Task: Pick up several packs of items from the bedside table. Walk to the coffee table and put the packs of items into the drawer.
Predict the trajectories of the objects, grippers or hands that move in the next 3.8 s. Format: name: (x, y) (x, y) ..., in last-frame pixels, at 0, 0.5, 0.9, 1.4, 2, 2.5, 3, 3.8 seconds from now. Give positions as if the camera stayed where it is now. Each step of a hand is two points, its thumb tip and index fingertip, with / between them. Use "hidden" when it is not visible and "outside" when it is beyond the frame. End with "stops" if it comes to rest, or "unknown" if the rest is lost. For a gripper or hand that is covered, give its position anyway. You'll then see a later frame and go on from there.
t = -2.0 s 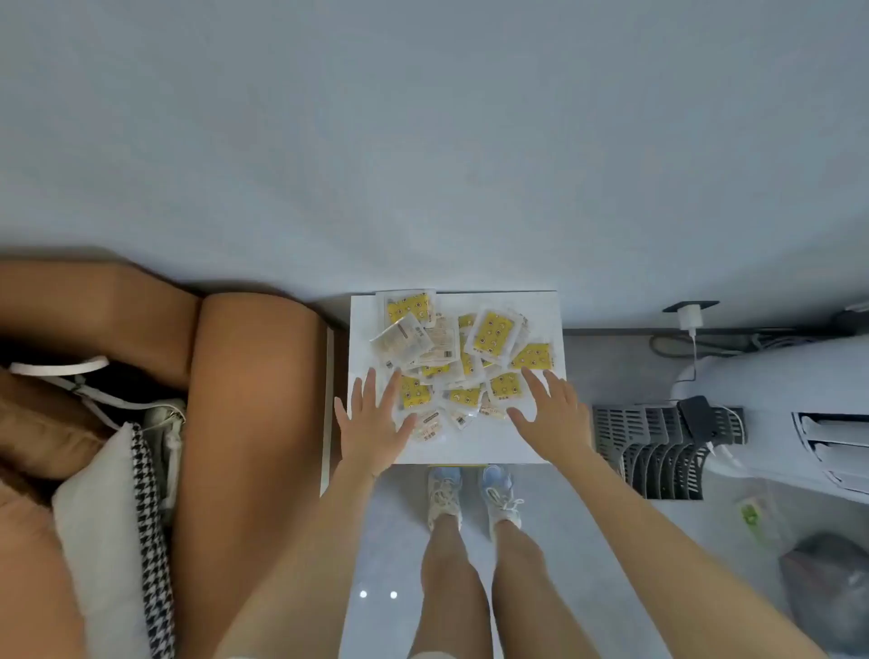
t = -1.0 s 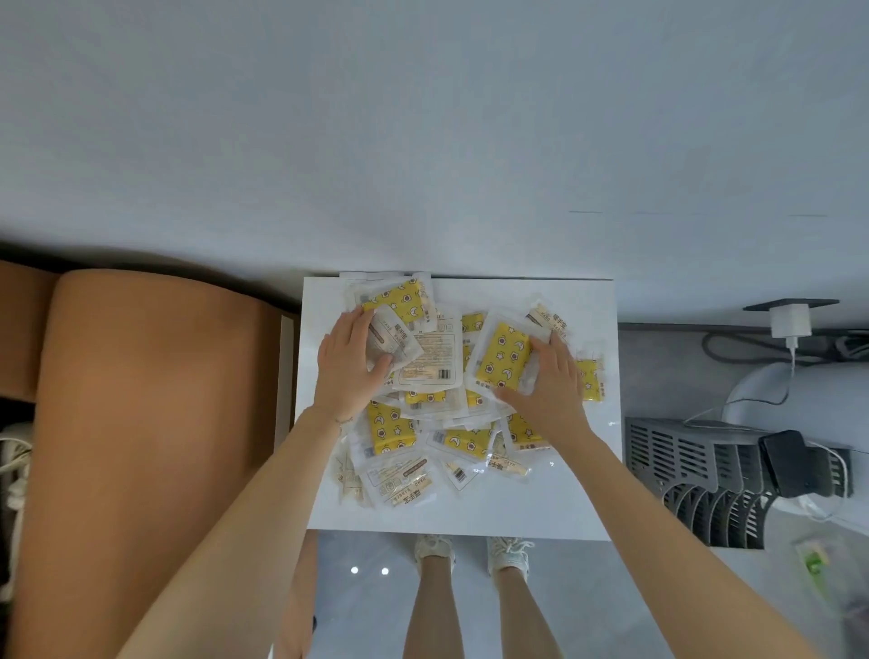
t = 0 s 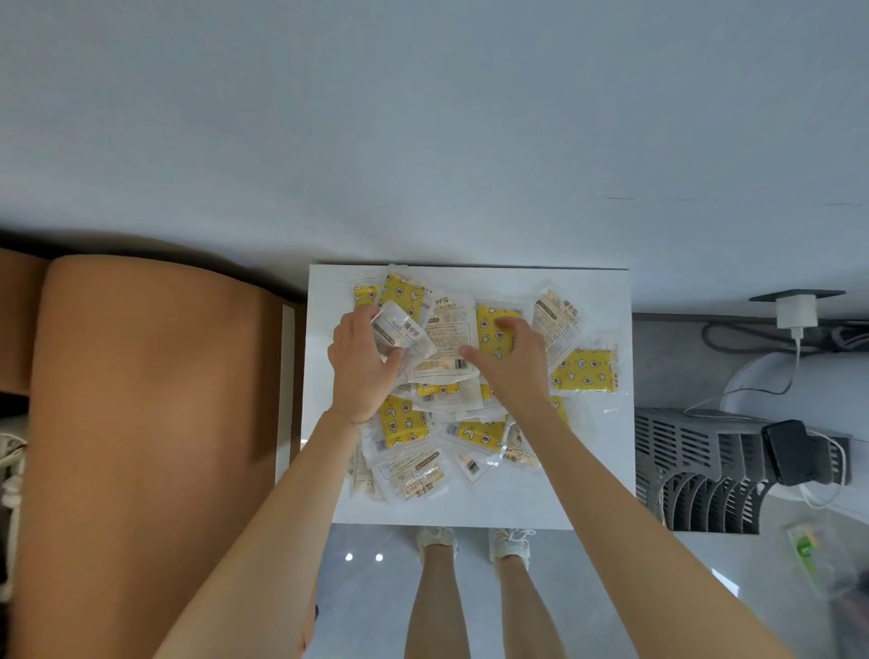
bunch of white packets: (402, 334) (389, 366) (387, 378) (399, 435) outside outside outside outside
fanned bunch of white packets: (492, 333) (466, 338) (506, 353) (512, 422) (395, 635) outside hidden outside
left hand: (401, 348)/(377, 312) (390, 354)/(381, 337) (384, 372)/(361, 361) (394, 449)/(364, 420) outside outside unknown
right hand: (459, 345)/(493, 319) (491, 348)/(499, 328) (533, 372)/(540, 353) (554, 429)/(545, 396) (456, 652)/(438, 580) outside unknown

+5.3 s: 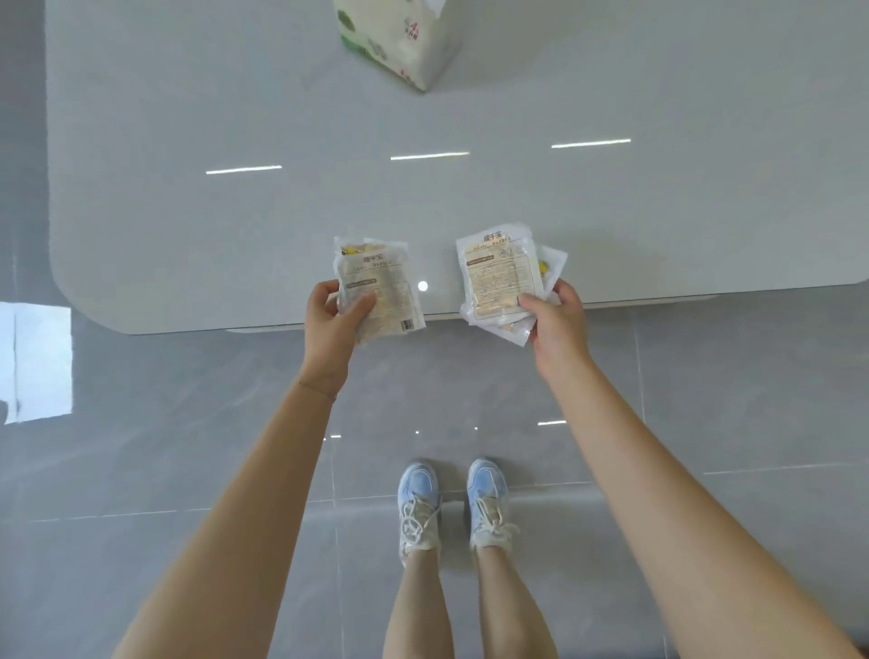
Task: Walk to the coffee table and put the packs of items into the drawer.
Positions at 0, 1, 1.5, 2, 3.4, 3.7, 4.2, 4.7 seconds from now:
bunch of white packets: (377, 288) (381, 267) (381, 267) (381, 267) (377, 267) (377, 303) (385, 381) (385, 364)
fanned bunch of white packets: (504, 279) (493, 250) (493, 250) (493, 250) (479, 252) (473, 282) (476, 359) (449, 354)
white coffee table drawer: (468, 318) (468, 318) (479, 314) (492, 358) (486, 376) stops
left hand: (370, 297)/(357, 292) (396, 333)/(375, 290) (418, 399)/(402, 359) (412, 411)/(392, 371) (387, 285)/(333, 249) (386, 317)/(357, 299) (377, 385)/(370, 368) (380, 370)/(369, 353)
right hand: (519, 302)/(531, 277) (461, 362)/(468, 326) (440, 373)/(446, 328) (440, 469)/(449, 419) (481, 263)/(532, 227) (471, 293)/(530, 263) (476, 374)/(498, 357) (463, 362)/(471, 343)

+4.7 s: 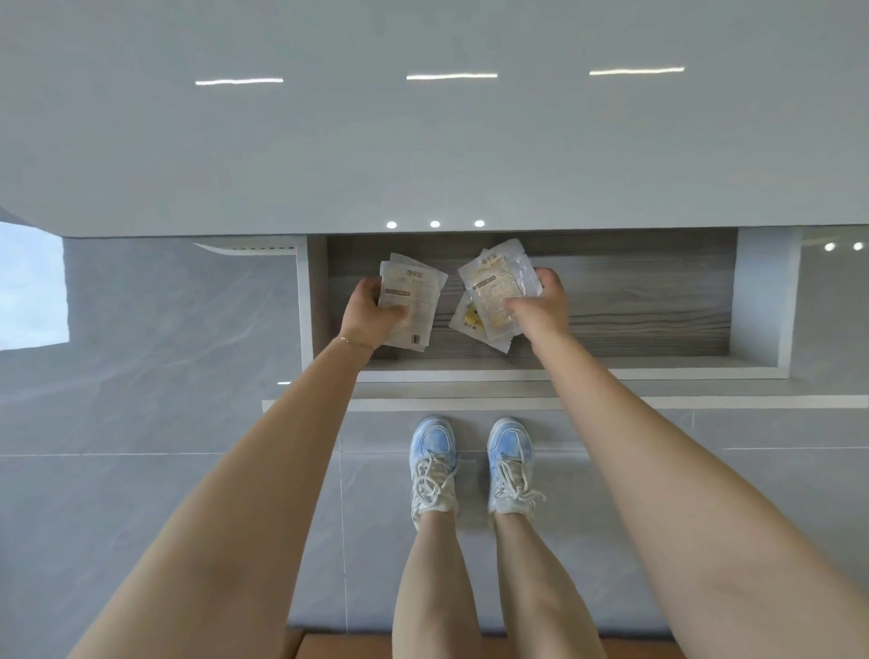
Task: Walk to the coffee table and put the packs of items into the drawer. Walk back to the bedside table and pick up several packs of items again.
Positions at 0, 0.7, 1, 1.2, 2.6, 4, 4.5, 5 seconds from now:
left hand: (404, 309)/(390, 287) (370, 411)/(321, 311) unknown
right hand: (511, 305)/(522, 281) (544, 396)/(556, 286) unknown

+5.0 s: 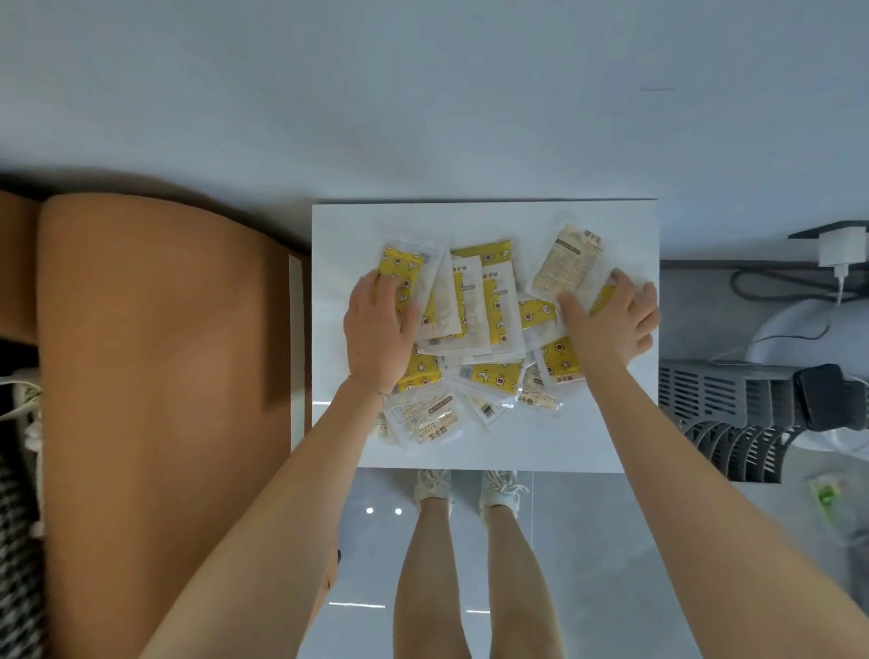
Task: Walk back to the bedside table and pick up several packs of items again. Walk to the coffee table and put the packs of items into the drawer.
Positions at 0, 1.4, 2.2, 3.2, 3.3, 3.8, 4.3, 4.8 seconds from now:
bunch of yellow patterned packets: (405, 279) (419, 310) (234, 642) outside outside outside outside outside
stack of white printed packets: (573, 272) (532, 323) (381, 554) outside outside outside outside outside
left hand: (418, 294)/(398, 286) (414, 324)/(403, 317) outside/(194, 633) outside outside outside outside outside
right hand: (563, 295)/(616, 274) (543, 352)/(549, 332) (414, 597)/(433, 507) outside outside outside outside outside

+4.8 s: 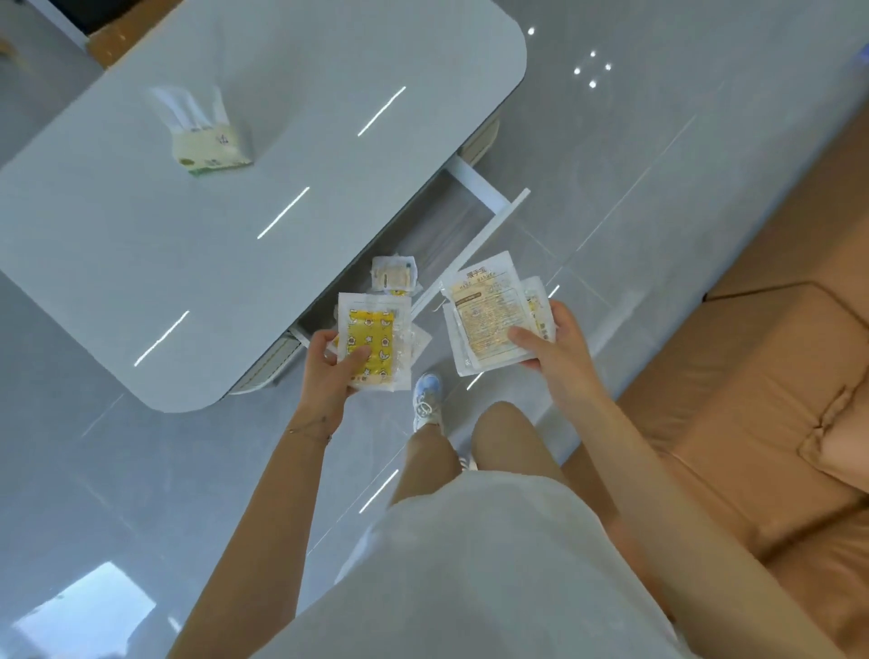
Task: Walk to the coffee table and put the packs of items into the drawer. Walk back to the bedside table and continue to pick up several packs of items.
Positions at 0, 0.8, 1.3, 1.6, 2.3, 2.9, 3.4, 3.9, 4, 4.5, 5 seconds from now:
bunch of yellow patterned packets: (373, 341) (369, 291) (375, 290) (371, 285) (355, 276) hidden hidden hidden hidden hidden hidden
stack of white printed packets: (493, 314) (438, 223) (416, 240) (411, 239) hidden hidden hidden hidden hidden hidden hidden
left hand: (366, 347)/(349, 337) (370, 299)/(363, 298) (372, 296)/(362, 294) (371, 290)/(351, 288) (362, 302)/(310, 303) (242, 557)/(177, 599) outside outside outside outside outside
right hand: (507, 330)/(521, 305) (454, 227)/(453, 218) (426, 243)/(424, 237) (421, 247)/(427, 226) (385, 272)/(351, 234) (246, 480)/(184, 456) outside outside outside outside outside

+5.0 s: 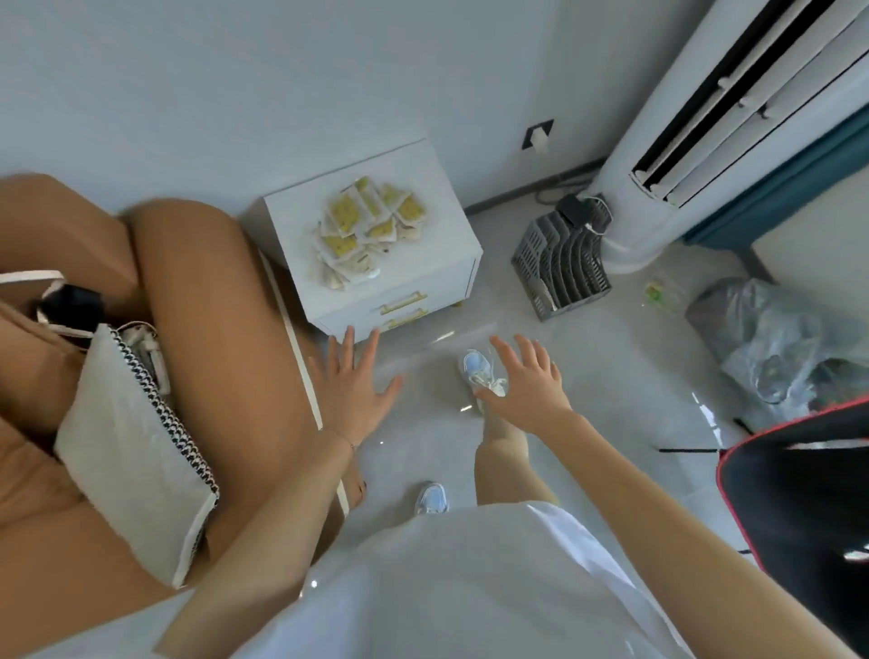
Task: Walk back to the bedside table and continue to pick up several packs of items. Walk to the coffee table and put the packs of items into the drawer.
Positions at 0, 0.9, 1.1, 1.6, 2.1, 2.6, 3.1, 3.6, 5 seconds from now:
bunch of yellow and white packets: hidden (344, 197) (344, 197) (351, 217) (354, 221) (352, 222) (350, 222) (326, 215) outside
fanned bunch of yellow packets: hidden (404, 201) (404, 201) (402, 202) (406, 199) (410, 200) (410, 203) (396, 199) outside
left hand: (403, 374)/(374, 329) (367, 214)/(341, 206) (356, 204)/(332, 198) (352, 213)/(333, 199) (358, 215)/(326, 199) (354, 217)/(338, 202) (353, 217)/(336, 207) (320, 211)/(315, 211) outside
right hand: (477, 384)/(495, 332) (415, 206)/(421, 181) (397, 199)/(409, 190) (388, 199)/(403, 186) (410, 200)/(413, 194) (413, 202)/(421, 187) (413, 211)/(416, 199) (403, 203)/(402, 194) outside

